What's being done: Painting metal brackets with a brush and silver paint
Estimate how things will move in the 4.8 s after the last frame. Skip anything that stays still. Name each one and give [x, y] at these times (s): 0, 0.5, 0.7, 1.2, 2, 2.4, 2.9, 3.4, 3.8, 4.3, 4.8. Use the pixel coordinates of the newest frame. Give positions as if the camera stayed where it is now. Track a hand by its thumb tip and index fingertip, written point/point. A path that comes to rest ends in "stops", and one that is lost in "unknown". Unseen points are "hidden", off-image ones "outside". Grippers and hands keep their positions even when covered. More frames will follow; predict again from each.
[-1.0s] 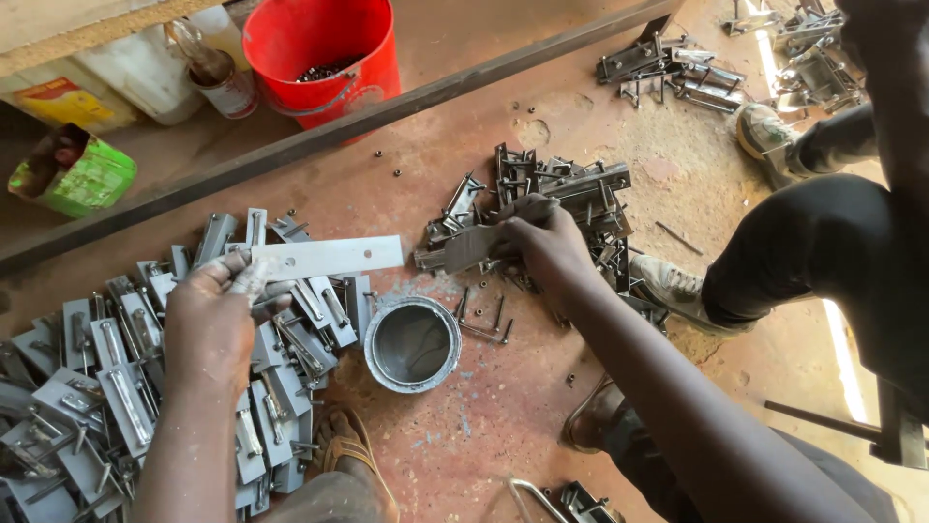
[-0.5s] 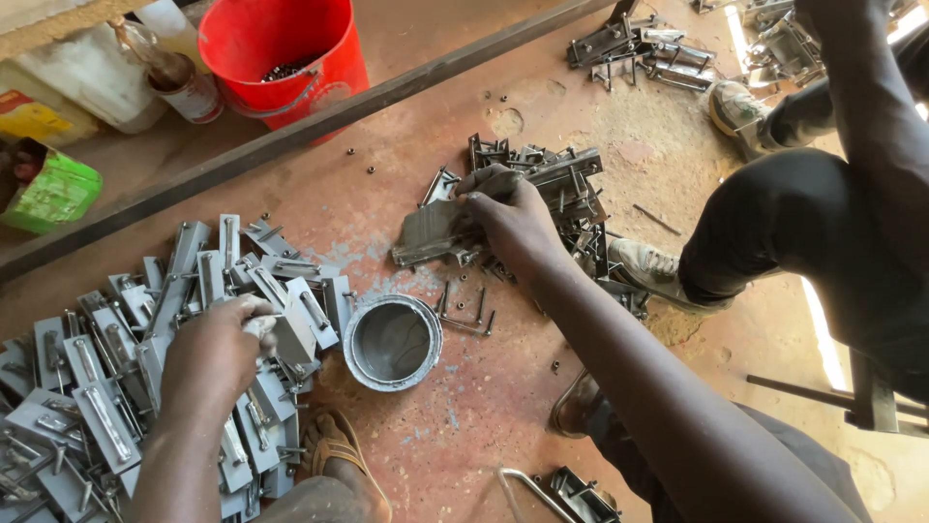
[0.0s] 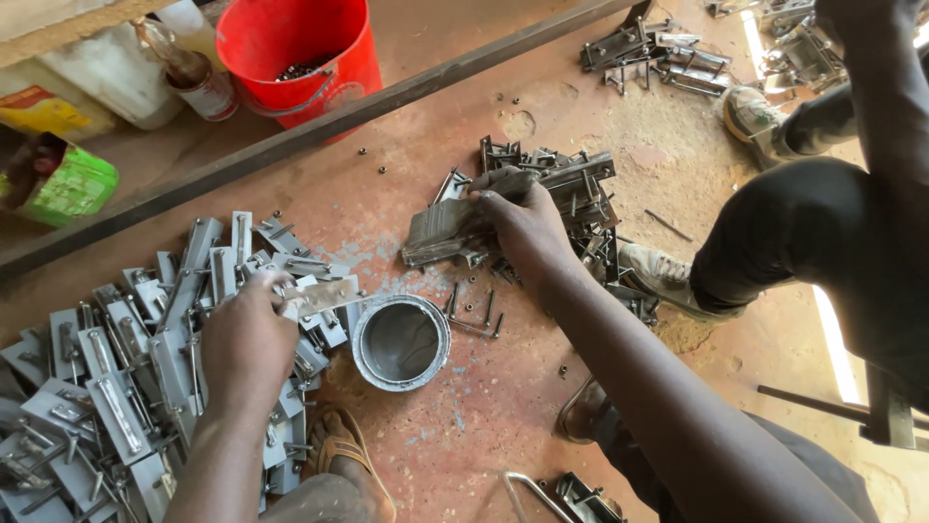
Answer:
silver-painted metal bracket: [314, 299] [349, 299] [346, 283] [349, 286] [327, 274] [355, 282] [374, 290] [363, 276] [373, 302] [382, 296] [371, 284]
flat paintbrush: [464, 216] [394, 250] [388, 261] [418, 263] [457, 231] [385, 254] [417, 260] [441, 254] [412, 263] [429, 247] [431, 261]
left hand: [283, 315]/[288, 303] [284, 306]/[292, 289] [292, 284]/[293, 274] [298, 289]/[302, 283] [265, 279]/[266, 273] [307, 279]/[313, 269] [342, 281]/[346, 273] [309, 273]/[313, 266] [340, 286]/[346, 283] stops
right hand: [468, 195]/[467, 191] [395, 245]/[396, 234] [394, 249]/[391, 241] [413, 263]/[412, 248] [458, 219]/[452, 228] [410, 241]/[405, 235] [435, 230]/[433, 232] [447, 235]/[451, 235] [413, 251]/[411, 248] [448, 224]/[441, 226] [438, 237]/[433, 243]

